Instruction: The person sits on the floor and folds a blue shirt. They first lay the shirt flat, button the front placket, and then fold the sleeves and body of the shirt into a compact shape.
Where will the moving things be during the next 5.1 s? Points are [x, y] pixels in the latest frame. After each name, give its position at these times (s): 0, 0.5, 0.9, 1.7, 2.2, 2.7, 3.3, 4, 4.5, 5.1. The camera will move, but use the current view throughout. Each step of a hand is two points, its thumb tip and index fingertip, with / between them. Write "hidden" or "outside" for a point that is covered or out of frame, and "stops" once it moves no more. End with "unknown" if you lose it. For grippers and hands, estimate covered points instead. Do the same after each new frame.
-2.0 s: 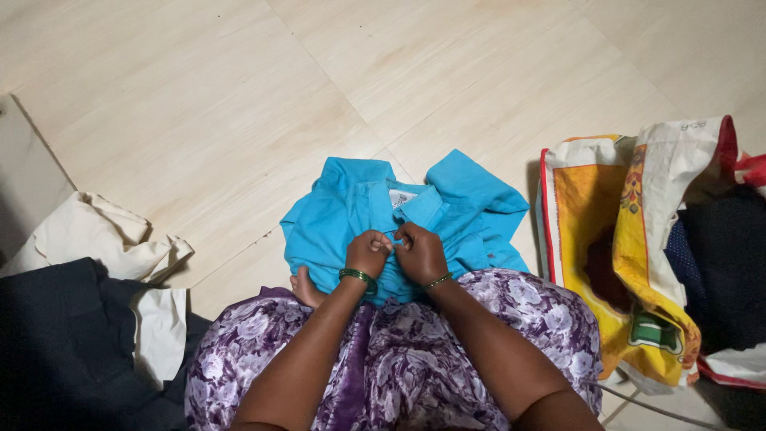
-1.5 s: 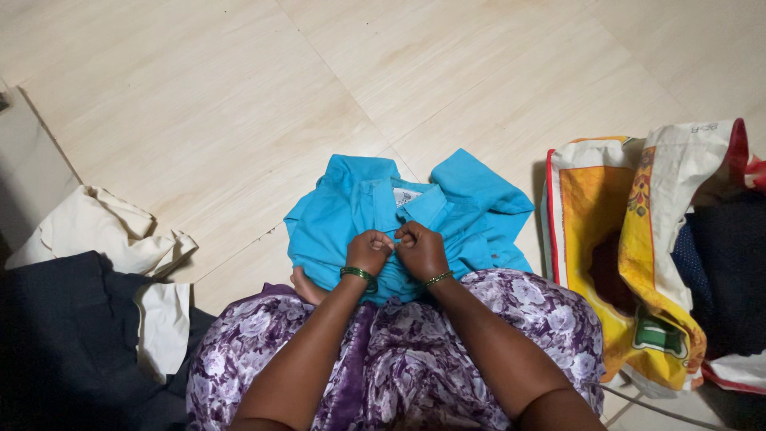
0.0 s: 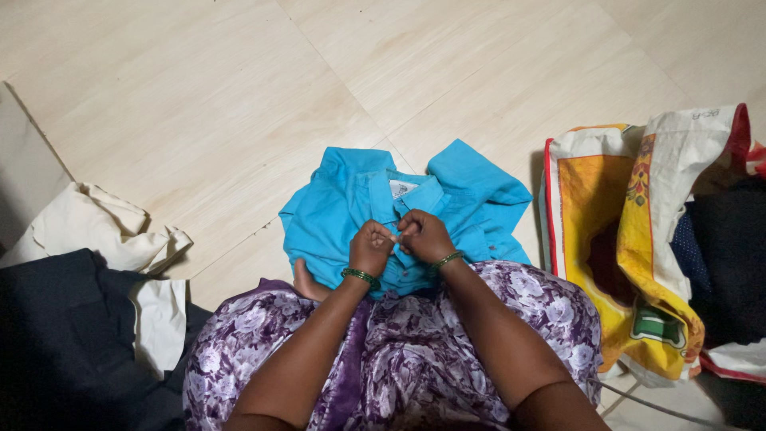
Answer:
left hand: [395, 236]/[389, 235] [402, 240]/[398, 229] [414, 254]/[409, 242] [418, 263]/[413, 256] [411, 249]/[406, 249] [408, 234]/[403, 227] [402, 227]/[404, 221] [383, 223]/[380, 223] [380, 219]/[376, 218] [387, 216]/[384, 216]
right hand: [399, 237]/[402, 229] [408, 222]/[409, 220] [406, 217]/[423, 209] [424, 221]/[430, 217] [425, 226]/[433, 208] [421, 224]/[422, 211] [415, 227]/[416, 210] [398, 229]/[401, 212] [399, 219]/[398, 211] [405, 215]/[415, 185]

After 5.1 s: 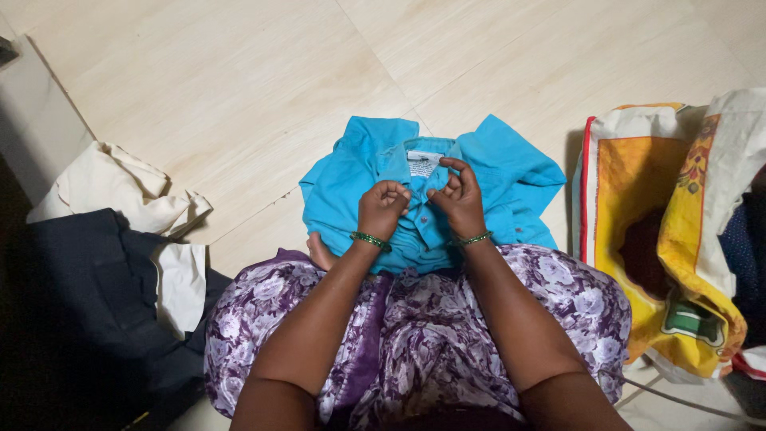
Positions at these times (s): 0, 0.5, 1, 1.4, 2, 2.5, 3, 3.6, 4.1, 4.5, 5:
right hand: [429, 193]/[442, 162] [436, 186]/[440, 178] [431, 192]/[439, 178] [418, 200]/[423, 196] [416, 202]/[421, 199] [417, 203]/[421, 198] [418, 200]/[421, 197] [414, 204]/[416, 199] [419, 202]/[420, 185] [416, 202]/[425, 179] [420, 201]/[428, 179]

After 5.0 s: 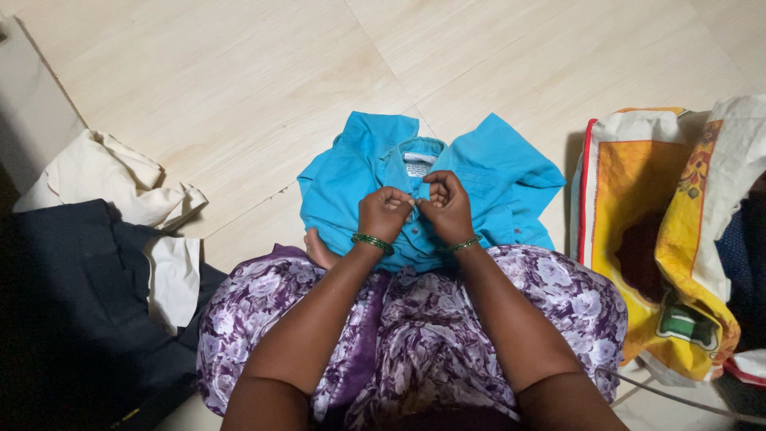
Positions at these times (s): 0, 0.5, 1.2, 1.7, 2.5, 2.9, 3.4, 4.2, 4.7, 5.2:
left hand: [412, 201]/[409, 201] [408, 201]/[405, 202] [403, 199]/[399, 199] [407, 199]/[403, 198] [406, 202]/[398, 208] [410, 200]/[400, 207] [406, 199]/[392, 200] [401, 201]/[387, 196] [407, 204]/[401, 196] [383, 181]/[375, 168]
right hand: [418, 200]/[427, 179] [412, 202]/[423, 187] [413, 207]/[417, 188] [415, 204]/[425, 179] [409, 207]/[409, 186] [410, 204]/[414, 187] [410, 206]/[410, 192] [414, 208]/[409, 203] [415, 199]/[417, 196] [439, 182]/[444, 179]

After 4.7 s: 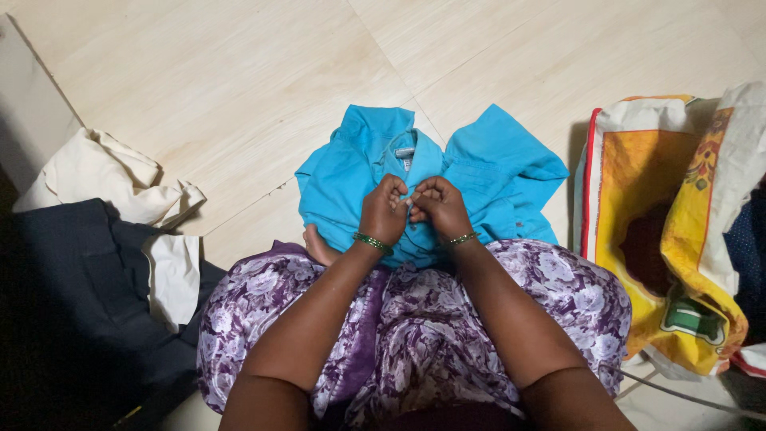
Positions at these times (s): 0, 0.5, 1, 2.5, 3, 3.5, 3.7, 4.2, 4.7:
blue button-up shirt: [427, 188] [427, 187] [429, 188] [385, 128] [385, 134] [385, 126] [401, 133] [419, 141] [403, 134]
left hand: [408, 199]/[401, 192] [383, 177]/[375, 164] [388, 202]/[385, 146] [378, 178]/[369, 150] [312, 179]/[299, 154] [296, 192]/[253, 154] [307, 192]/[254, 154] [326, 186]/[288, 166] [240, 146]/[228, 138]
right hand: [416, 195]/[418, 192] [440, 177]/[445, 174] [421, 207]/[430, 199] [434, 196]/[457, 157] [398, 230]/[393, 200] [448, 170]/[445, 151] [533, 155]/[525, 134] [520, 187]/[536, 175] [510, 168]/[523, 163]

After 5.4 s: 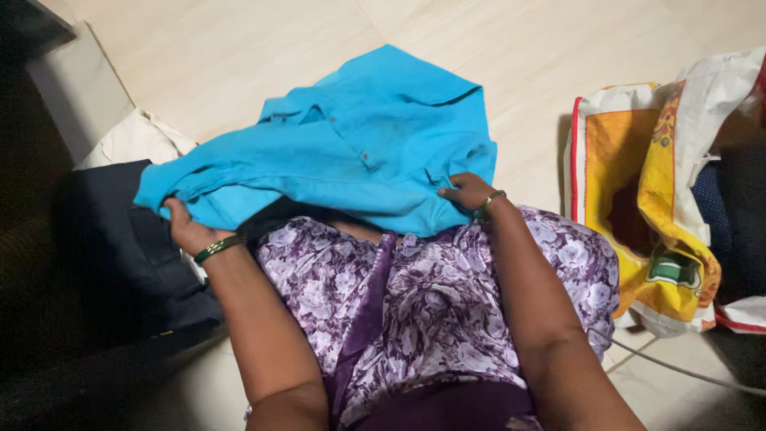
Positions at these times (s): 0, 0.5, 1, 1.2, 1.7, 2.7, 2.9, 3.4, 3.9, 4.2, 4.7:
blue button-up shirt: [353, 150] [374, 182] [413, 123] [422, 125] [418, 126] [425, 109] [424, 110] [427, 116] [434, 124] [440, 111] [427, 112]
left hand: [167, 197]/[178, 171] [103, 162]/[119, 123] [366, 168]/[355, 135] [333, 200]/[302, 178] [323, 209]/[309, 217] [359, 184]/[350, 182] [368, 189]/[360, 176] [409, 218]/[419, 169] [422, 237]/[433, 226] [300, 167]/[306, 157] [387, 218]/[397, 185]
right hand: [444, 193]/[452, 194] [680, 178]/[651, 152] [530, 130]/[533, 126] [494, 166]/[514, 155] [496, 199]/[517, 190] [448, 205]/[474, 189] [444, 205]/[451, 190] [536, 262]/[521, 253] [592, 273]/[569, 270] [515, 168]/[507, 153] [409, 198]/[406, 188]

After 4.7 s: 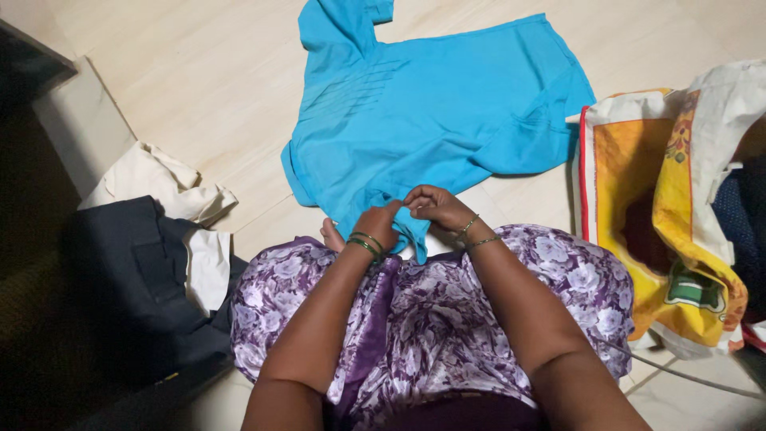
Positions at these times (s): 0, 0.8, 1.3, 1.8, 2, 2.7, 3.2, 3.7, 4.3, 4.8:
blue button-up shirt: [431, 120] [412, 138] [421, 132] [402, 107] [392, 34] [424, 137] [413, 140] [419, 139] [407, 124] [411, 125]
left hand: [393, 230]/[402, 196] [254, 175]/[252, 167] [303, 213]/[298, 205] [228, 74]/[223, 64] [136, 26]/[116, 1] [306, 214]/[301, 202] [343, 234]/[350, 217] [334, 225]/[332, 214] [323, 199]/[315, 189] [308, 194]/[288, 187]
right hand: [415, 210]/[411, 199] [494, 174]/[511, 156] [609, 147]/[599, 144] [578, 94]/[571, 87] [710, 2]/outside [559, 175]/[571, 173] [416, 191]/[420, 165] [504, 148]/[529, 134] [489, 126]/[501, 104] [537, 144]/[562, 134]

